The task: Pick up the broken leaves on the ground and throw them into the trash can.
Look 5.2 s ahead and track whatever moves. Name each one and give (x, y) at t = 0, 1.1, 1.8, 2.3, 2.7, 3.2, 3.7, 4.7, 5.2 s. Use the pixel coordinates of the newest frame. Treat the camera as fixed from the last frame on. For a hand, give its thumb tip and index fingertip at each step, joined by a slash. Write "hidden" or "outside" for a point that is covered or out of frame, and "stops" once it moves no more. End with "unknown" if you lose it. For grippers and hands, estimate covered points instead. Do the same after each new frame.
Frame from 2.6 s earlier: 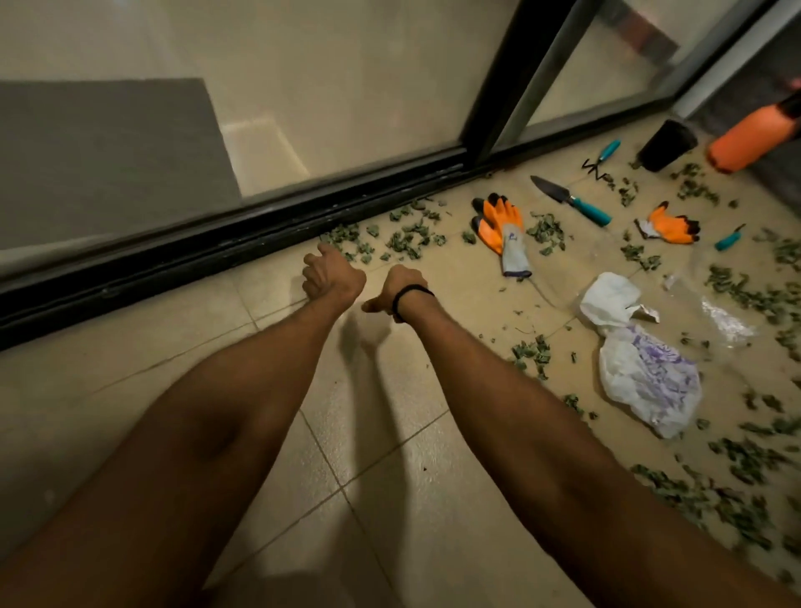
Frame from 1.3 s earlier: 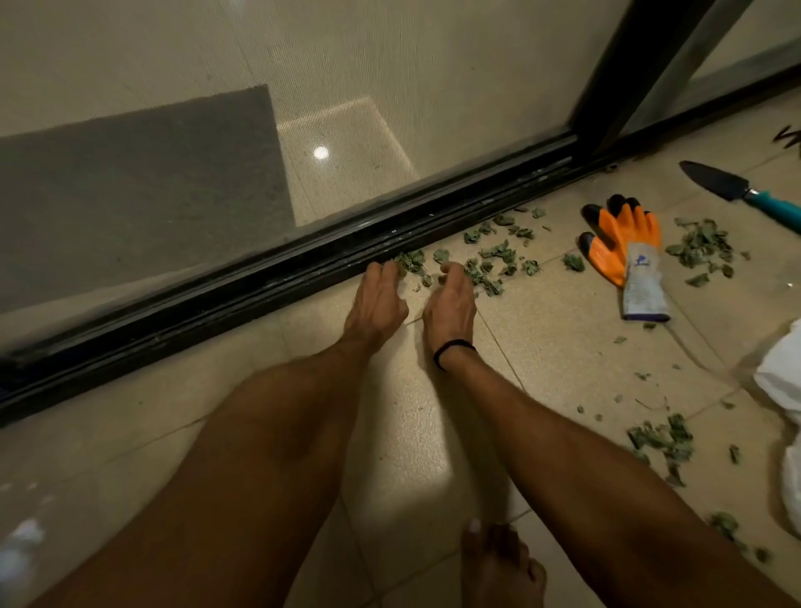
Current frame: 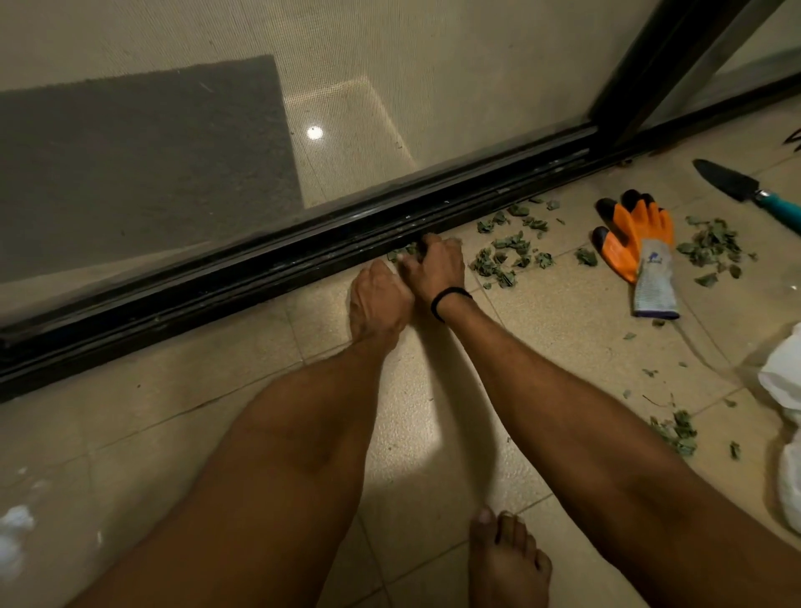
bunch of broken green leaves: (408, 253) (440, 245) (431, 265) (437, 252) (429, 260) (437, 265) (422, 252) (436, 263) (430, 263)
left hand: (386, 275)/(387, 280) (385, 277)/(388, 273) (368, 266)/(373, 268) (351, 285)/(350, 300) (396, 283)/(378, 275) (375, 276)/(376, 282) (334, 306)/(342, 274) (365, 293)/(356, 282) (357, 282)/(360, 287)
right hand: (408, 256)/(422, 247) (444, 248)/(446, 241) (425, 286)/(430, 281) (450, 244)/(451, 241) (436, 248)/(431, 253) (434, 256)/(426, 249) (411, 242)/(413, 267) (444, 250)/(441, 268) (416, 271)/(430, 267)

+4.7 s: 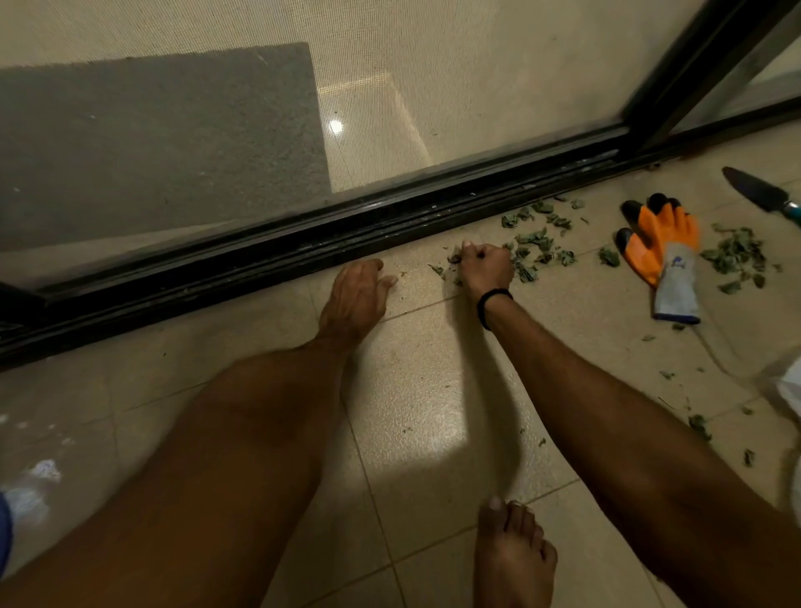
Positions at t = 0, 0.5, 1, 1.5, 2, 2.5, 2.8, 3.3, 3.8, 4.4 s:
bunch of broken green leaves: (458, 255) (451, 255) (489, 245) (526, 251) (541, 256) (548, 272) (523, 274) (563, 258) (566, 262) hidden
left hand: (388, 278)/(379, 268) (381, 267)/(383, 272) (401, 258)/(402, 263) (462, 282)/(447, 277) (453, 263)/(453, 273) (486, 241)/(484, 253) (517, 267)/(506, 240) (506, 245)/(497, 256) (493, 241)/(491, 245) (514, 268)/(501, 245)
right hand: (469, 241)/(463, 259) (439, 261)/(452, 257) (476, 244)/(471, 252) (537, 232)/(532, 242) (547, 246)/(544, 254) (558, 285)/(552, 269) (523, 276)/(533, 276) (577, 253)/(572, 257) (572, 263)/(570, 263) (576, 253)/(571, 256)

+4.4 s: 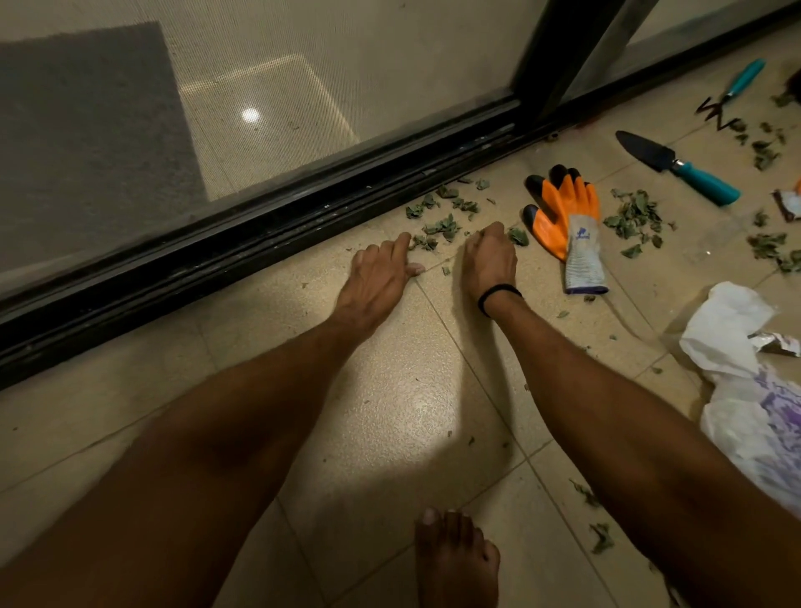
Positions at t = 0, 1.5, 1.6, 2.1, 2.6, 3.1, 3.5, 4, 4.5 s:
bunch of broken green leaves: hidden (320, 192) (238, 179) outside hidden outside hidden hidden hidden
small bunch of broken green leaves: (414, 243) (259, 170) (157, 147) hidden hidden outside hidden hidden hidden
left hand: (421, 262)/(407, 239) (240, 193)/(232, 192) (150, 180)/(139, 179) unknown
right hand: (484, 237)/(480, 241) (287, 188)/(297, 193) (207, 177)/(221, 182) unknown

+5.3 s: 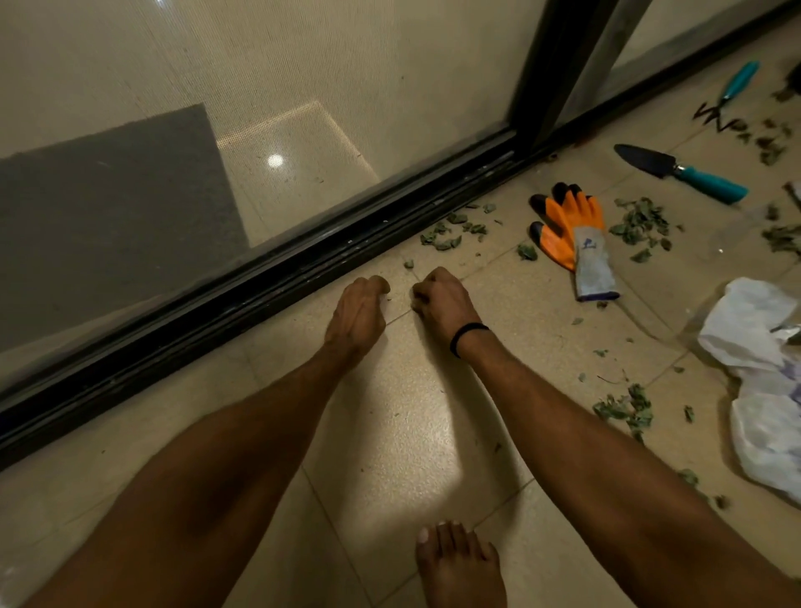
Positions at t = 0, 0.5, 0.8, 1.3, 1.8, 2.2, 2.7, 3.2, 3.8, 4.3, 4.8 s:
handful of green leaf pieces: (456, 231) (456, 231) (457, 234) (480, 240) (480, 238) (494, 226) (476, 255) (524, 250) (495, 211) (498, 238) (484, 233)
small handful of green leaf pieces: (429, 237) (429, 237) (429, 237) (429, 237) (446, 234) (453, 232) (463, 229) hidden hidden (470, 235) (466, 207)
left hand: (376, 298)/(386, 288) (417, 277)/(413, 265) (401, 261)/(400, 263) (444, 252)/(422, 234) (461, 246)/(440, 239) (438, 249)/(440, 245) (468, 232)/(455, 212) (454, 239)/(450, 241) (453, 235)/(448, 251) (472, 233)/(458, 223) (463, 221)/(461, 216)
right hand: (423, 294)/(419, 290) (477, 271)/(472, 267) (449, 246)/(455, 240) (481, 249)/(479, 238) (484, 243)/(478, 242) (490, 232)/(497, 218) (480, 266)/(478, 259) (517, 254)/(528, 246) (501, 210)/(496, 205) (511, 232)/(508, 229) (489, 233)/(488, 232)

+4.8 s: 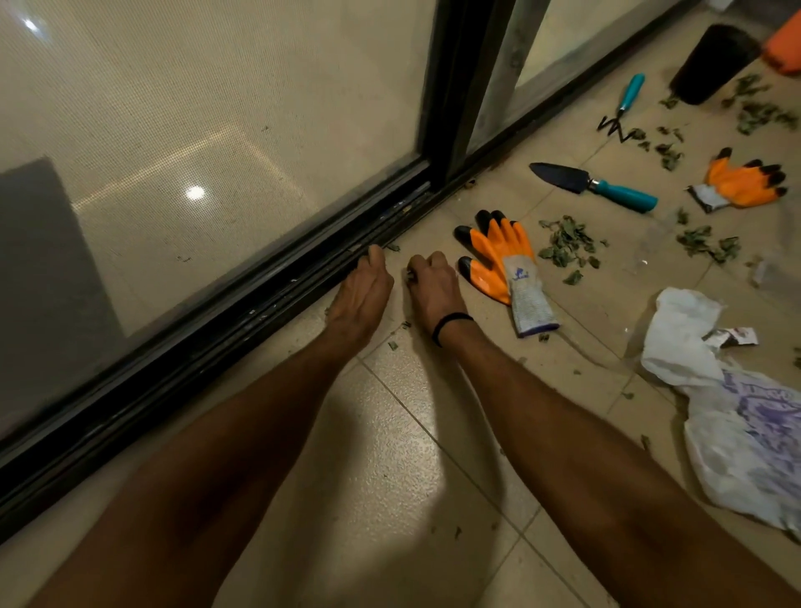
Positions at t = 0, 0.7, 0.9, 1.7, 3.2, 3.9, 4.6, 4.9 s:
handful of green leaf pieces: (411, 275) (425, 289) (417, 300) (423, 312) outside hidden hidden hidden
small handful of green leaf pieces: (387, 248) hidden hidden hidden outside hidden hidden hidden
left hand: (384, 267)/(381, 261) (381, 274)/(382, 265) (364, 290)/(369, 288) (379, 285)/(384, 268) outside unknown
right hand: (415, 275)/(415, 273) (434, 289)/(426, 284) (431, 306)/(421, 306) (427, 315)/(423, 303) outside unknown

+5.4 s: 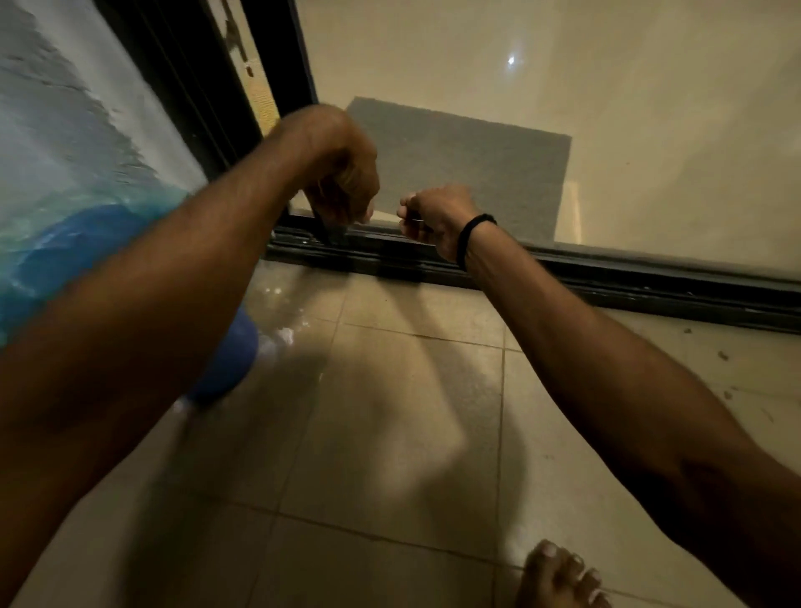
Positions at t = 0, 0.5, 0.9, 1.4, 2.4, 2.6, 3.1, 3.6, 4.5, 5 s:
left hand: (369, 222)/(367, 216) (491, 275)/(487, 268) (622, 315)/(623, 310) (694, 341)/(694, 331) (711, 354)/(713, 354) (726, 366)/(725, 365) (750, 387)/(745, 385) (699, 352)/(708, 358) (624, 330)/(639, 335) (651, 367)/(649, 359)
right hand: (417, 208)/(407, 209) (513, 274)/(504, 278) (656, 331)/(656, 327) (746, 407)/(733, 398) (744, 423)/(732, 409) outside (785, 416)/(775, 412) (769, 417)/(757, 411) (731, 384)/(726, 382) (712, 391)/(692, 391)

